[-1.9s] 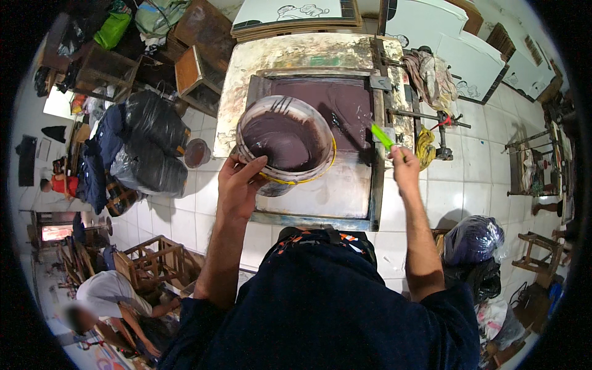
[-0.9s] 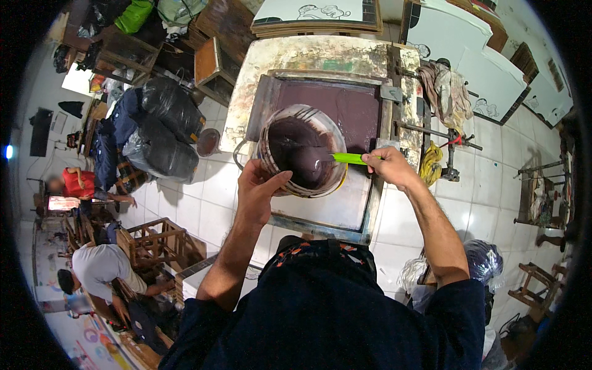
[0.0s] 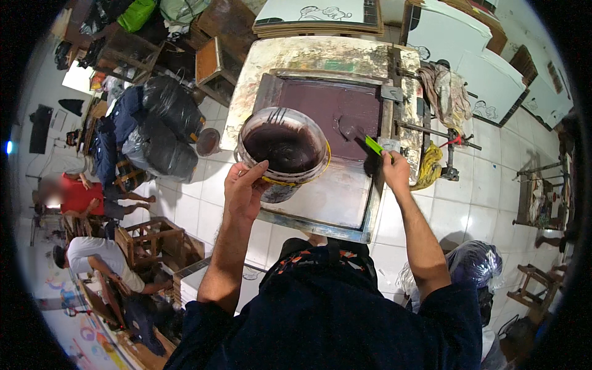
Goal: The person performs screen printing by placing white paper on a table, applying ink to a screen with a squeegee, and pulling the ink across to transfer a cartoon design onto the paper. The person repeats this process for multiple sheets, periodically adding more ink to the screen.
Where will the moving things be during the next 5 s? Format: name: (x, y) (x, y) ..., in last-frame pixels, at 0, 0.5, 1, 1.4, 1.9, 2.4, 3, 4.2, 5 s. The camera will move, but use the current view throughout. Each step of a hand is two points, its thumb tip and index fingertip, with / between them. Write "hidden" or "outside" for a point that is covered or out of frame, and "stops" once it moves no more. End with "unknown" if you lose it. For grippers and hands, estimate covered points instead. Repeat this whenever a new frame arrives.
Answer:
ink bucket with yellow handle: (282, 148) (332, 173) (454, 239) (441, 210) (440, 181) (440, 181) (440, 181) (440, 181) hidden
green-handled ladle: (366, 140) (394, 163) (476, 246) (456, 208) (455, 181) (455, 181) (455, 181) (455, 181) hidden
left hand: (262, 164)/(256, 160) (305, 189)/(300, 179) (424, 242)/(420, 233) (431, 208)/(426, 207) (420, 170)/(422, 181) (460, 217)/(458, 199) (453, 114)/(453, 85) (442, 116)/(436, 81) (249, 208)/(246, 203)
right hand: (383, 150)/(385, 160) (418, 179)/(426, 166) (522, 245)/(530, 236) (412, 298)/(417, 296) (414, 286)/(414, 286) (470, 183)/(474, 175) (459, 113)/(453, 108) (453, 114)/(449, 113) (396, 162)/(404, 150)

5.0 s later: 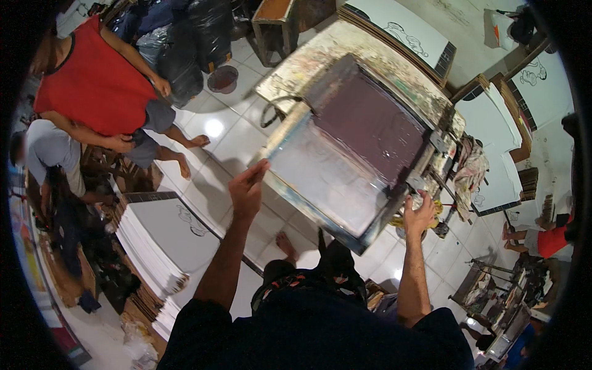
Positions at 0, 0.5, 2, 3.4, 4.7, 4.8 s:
clear spray bottle: hidden hidden (274, 73) (250, 66) (269, 53) (265, 60)
left hand: (267, 168)/(266, 161) (241, 78)/(242, 75) (251, 64)/(268, 58) (327, 54)/(360, 60) (332, 56)/(365, 60) (332, 57)/(361, 59)
right hand: (410, 198)/(421, 192) (367, 141)/(376, 139) (275, 79)/(278, 80) (268, 73)/(266, 80) (295, 51)/(293, 63) (291, 60)/(289, 69)

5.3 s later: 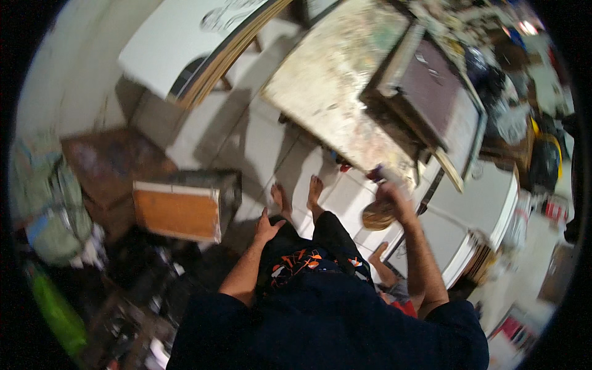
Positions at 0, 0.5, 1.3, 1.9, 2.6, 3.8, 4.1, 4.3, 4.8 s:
wooden screen printing frame: (435, 102) (435, 102) (435, 102) (439, 106) (508, 70) (504, 78) (516, 63) (513, 53) (516, 64)
clear spray bottle: (382, 199) (327, 139) hidden hidden hidden hidden hidden hidden hidden
white cartoon sheet on backing board: (194, 39) (194, 39) (194, 39) (194, 39) (194, 39) (202, 35) (201, 28) (202, 19) (305, 57)
left hand: (286, 221)/(266, 209) (304, 244)/(276, 240) (288, 230)/(282, 221) (350, 86)/(349, 97) (428, 115)/(421, 119) (206, 89)/(202, 73) (206, 86)/(210, 65) (215, 69)/(235, 51) (379, 118)/(397, 104)
right hand: (387, 185)/(374, 178) (321, 134)/(334, 130) (280, 220)/(282, 217) (405, 127)/(424, 119) (525, 33)/(532, 60) unknown

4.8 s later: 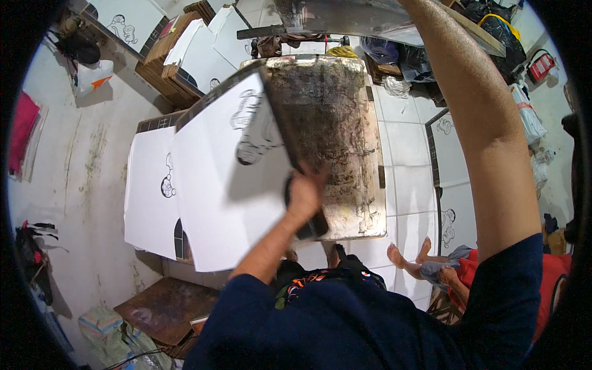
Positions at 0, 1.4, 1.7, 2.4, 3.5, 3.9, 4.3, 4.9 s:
wooden screen printing frame: (379, 17) (364, 16) (360, 16) (376, 79) (354, 135) (354, 135) (354, 132) (354, 130)
ink-stained squeegee: hidden hidden hidden (368, 76) (336, 89) (342, 141) (345, 156) (347, 146)
white cartoon sheet on backing board: (242, 171) (301, 161) (302, 160) (295, 163) stops
left hand: (315, 187)/(320, 164) (230, 219)/(212, 212) (230, 218)/(211, 211) (274, 112)/(291, 110) (305, 204)/(286, 174) (307, 199)/(288, 172) stops
right hand: outside outside outside (336, 75)/(366, 61) (332, 87)/(332, 81) (341, 138)/(337, 130) (343, 154)/(341, 146) (345, 143)/(342, 136)

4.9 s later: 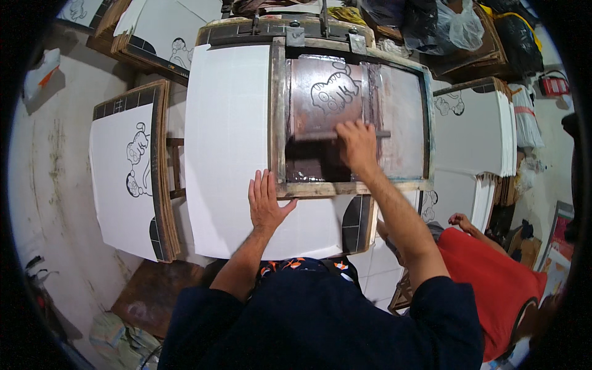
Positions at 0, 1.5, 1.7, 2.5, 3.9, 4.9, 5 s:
wooden screen printing frame: (352, 118) (352, 118) (352, 118) (355, 120) (358, 118) outside outside
ink-stained squeegee: (340, 135) (340, 62) (344, 110) (345, 170) (355, 116) hidden hidden
white cartoon sheet on backing board: (127, 174) (127, 174) (127, 174) (127, 174) (127, 174) (135, 169) (136, 164)
left hand: (294, 200)/(270, 173) (293, 204)/(270, 176) (293, 201)/(271, 174) (294, 196)/(271, 166) (294, 202)/(267, 169) (179, 218)/(167, 206) (177, 218)/(168, 205)
right hand: (341, 139)/(339, 130) (341, 69)/(336, 57) (345, 116)/(341, 102) (349, 170)/(343, 158) (359, 126)/(356, 109) unknown

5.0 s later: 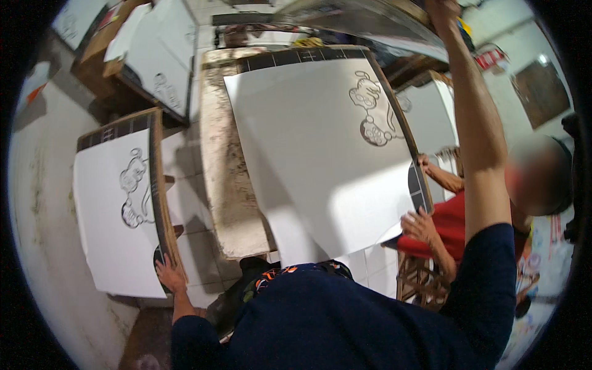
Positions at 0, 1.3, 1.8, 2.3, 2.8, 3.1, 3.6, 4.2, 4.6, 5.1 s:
wooden screen printing frame: (370, 18) (355, 24) (357, 31) (349, 28) (342, 36) (353, 43) (330, 128) (319, 128) stops
ink-stained squeegee: hidden hidden hidden hidden hidden hidden (330, 150) (305, 91) (305, 104) (302, 90)
white cartoon sheet on backing board: (118, 205) (232, 190) (244, 171) (258, 164) stops
left hand: (179, 267)/(164, 253) (277, 215)/(266, 201) (190, 235)/(183, 242) (211, 228)/(198, 235) (207, 226)/(188, 232) (213, 208)/(186, 212) (257, 176)/(276, 178) (286, 203)/(263, 181) stops
right hand: outside outside outside outside outside outside (334, 154)/(330, 145) (307, 95)/(302, 88) (308, 107)/(303, 101) (297, 93)/(301, 85)

